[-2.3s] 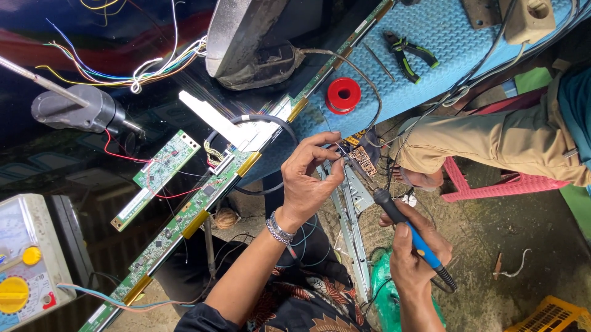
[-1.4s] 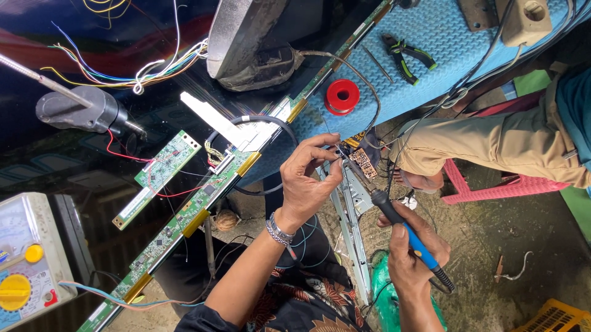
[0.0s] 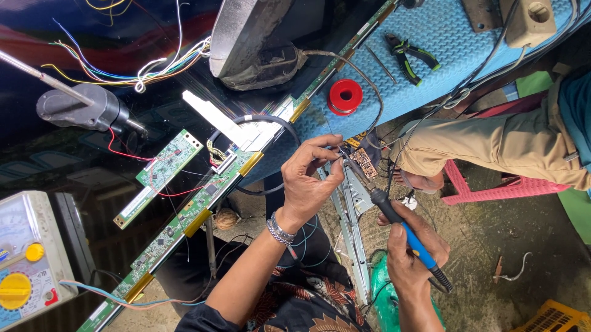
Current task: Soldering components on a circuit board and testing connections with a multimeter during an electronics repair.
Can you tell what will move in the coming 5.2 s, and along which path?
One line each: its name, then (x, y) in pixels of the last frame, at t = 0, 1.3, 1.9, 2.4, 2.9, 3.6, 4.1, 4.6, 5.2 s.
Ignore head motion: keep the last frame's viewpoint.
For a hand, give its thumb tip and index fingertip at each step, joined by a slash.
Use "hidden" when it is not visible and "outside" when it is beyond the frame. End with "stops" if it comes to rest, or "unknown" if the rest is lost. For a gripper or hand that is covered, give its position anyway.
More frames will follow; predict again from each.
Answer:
right hand: (396, 226)/(397, 205) (395, 225)/(396, 204) (395, 224)/(395, 205) (396, 225)/(395, 205) (411, 229)/(411, 208) (399, 226)/(399, 206) (395, 225)/(395, 206) stops

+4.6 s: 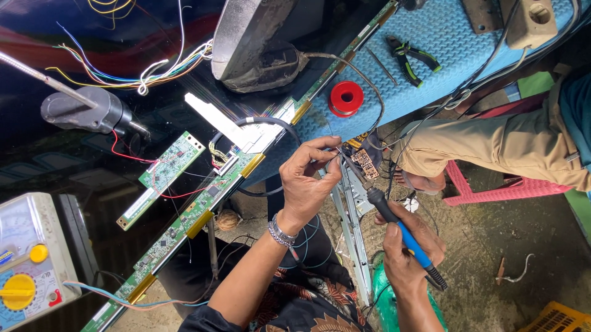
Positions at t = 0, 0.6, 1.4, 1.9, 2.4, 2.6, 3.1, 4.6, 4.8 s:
blue-handled soldering iron: (396, 225) (397, 225) (398, 226) (423, 225) (406, 230) (401, 229) (396, 226) (418, 240) (418, 239)
left hand: (337, 159)/(334, 159) (337, 158)/(335, 159) (339, 161)/(337, 161) (339, 159)/(336, 158) (340, 162)/(336, 159) (339, 162)/(334, 161) (338, 161)/(335, 161) (338, 165)/(336, 162) (333, 172)/(333, 169)
right hand: (391, 225)/(392, 204) (392, 223)/(392, 205) (394, 224)/(394, 206) (425, 224)/(424, 206) (405, 229)/(404, 209) (399, 229)/(398, 209) (393, 228)/(392, 208) (420, 239)/(417, 223) (410, 244)/(410, 221)

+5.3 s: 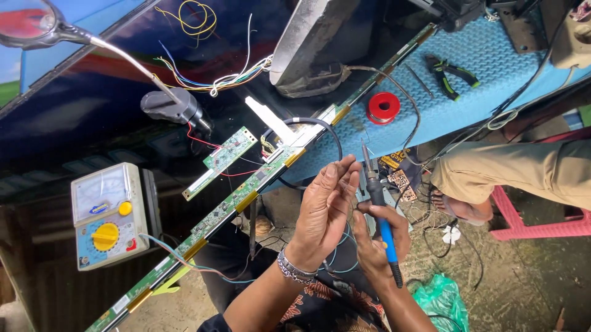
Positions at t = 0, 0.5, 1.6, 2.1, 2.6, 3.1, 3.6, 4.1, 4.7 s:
blue-handled soldering iron: (381, 216) (436, 250) (412, 256) (406, 230) (445, 228) (440, 227) (432, 214) stops
thin reddish-brown wire: hidden hidden (365, 253) (377, 218) (369, 166) (370, 155) stops
left hand: (333, 170)/(342, 165) (255, 208)/(265, 197) (355, 257)/(363, 249) (373, 221)/(375, 212) (368, 169)/(367, 165) (369, 161)/(367, 161) stops
right hand: (357, 216)/(374, 210) (405, 242)/(427, 246) (383, 263)/(398, 259) (385, 225)/(388, 221) (436, 222)/(444, 202) (434, 222)/(437, 202) (429, 207)/(425, 192) stops

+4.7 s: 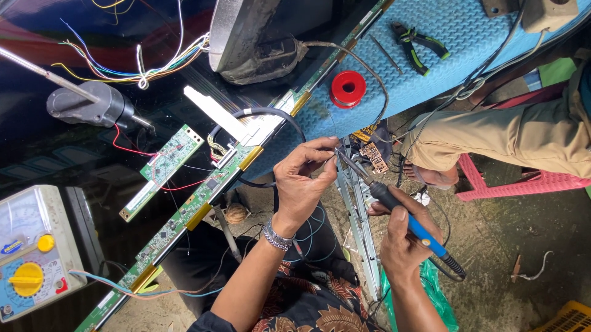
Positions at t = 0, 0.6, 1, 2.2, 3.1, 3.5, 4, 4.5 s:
blue-handled soldering iron: (404, 213) (402, 212) (403, 213) (401, 212) (440, 233) (388, 199) (374, 190) (392, 205)
thin reddish-brown wire: (334, 152) (334, 152) (335, 152) (334, 153) (336, 171) (336, 179) (338, 185) (326, 174)
left hand: (335, 158)/(333, 158) (335, 159)/(333, 159) (335, 159)/(333, 158) (334, 159)/(333, 158) (327, 169)/(326, 162) (332, 184)/(331, 177) (335, 186)/(334, 181) (324, 178)/(323, 175)
right hand: (398, 207)/(394, 187) (398, 207)/(394, 187) (398, 207)/(394, 187) (396, 206)/(393, 187) (436, 225)/(432, 208) (354, 195)/(375, 186) (348, 186)/(364, 177) (383, 202)/(388, 179)

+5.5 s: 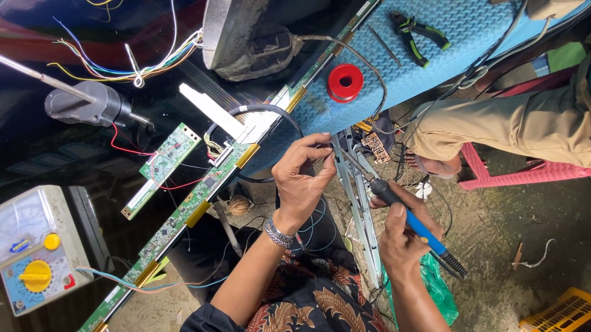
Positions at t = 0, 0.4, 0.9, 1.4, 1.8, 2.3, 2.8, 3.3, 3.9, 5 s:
blue-handled soldering iron: (404, 212) (400, 209) (399, 209) (399, 209) (398, 208) (399, 209) (398, 210) (394, 208) (390, 207) (395, 209)
right hand: (397, 204)/(393, 183) (394, 201)/(388, 182) (394, 202)/(387, 183) (392, 202)/(387, 183) (392, 203)/(386, 183) (392, 204)/(388, 183) (392, 203)/(388, 183) (388, 201)/(383, 182) (384, 202)/(381, 181) (390, 206)/(384, 185)

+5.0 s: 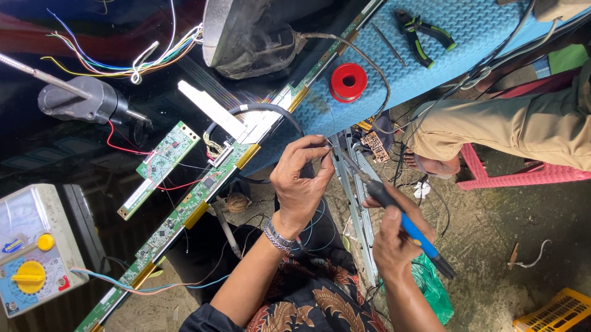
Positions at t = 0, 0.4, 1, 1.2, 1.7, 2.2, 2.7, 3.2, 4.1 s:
blue-handled soldering iron: (399, 213) (401, 223) (305, 254) (274, 246) (172, 205) (250, 129) (239, 102) (220, 102) (458, 210)
thin reddish-brown wire: (331, 148) (348, 189) (130, 287) (97, 276) (9, 168) (43, 163) (44, 165) (43, 170) (46, 138)
left hand: (327, 152)/(327, 153) (327, 188)/(324, 182) outside outside (145, 229)/(118, 192) (155, 151)/(145, 135) (163, 148)/(155, 139) (160, 146)/(156, 144) (163, 143)/(164, 142)
right hand: (394, 210)/(388, 188) (380, 233)/(395, 210) (273, 266)/(284, 265) (242, 251)/(251, 255) (150, 216)/(140, 210) (234, 136)/(240, 107) (214, 101)/(223, 101) (196, 98)/(208, 107) (444, 187)/(440, 192)

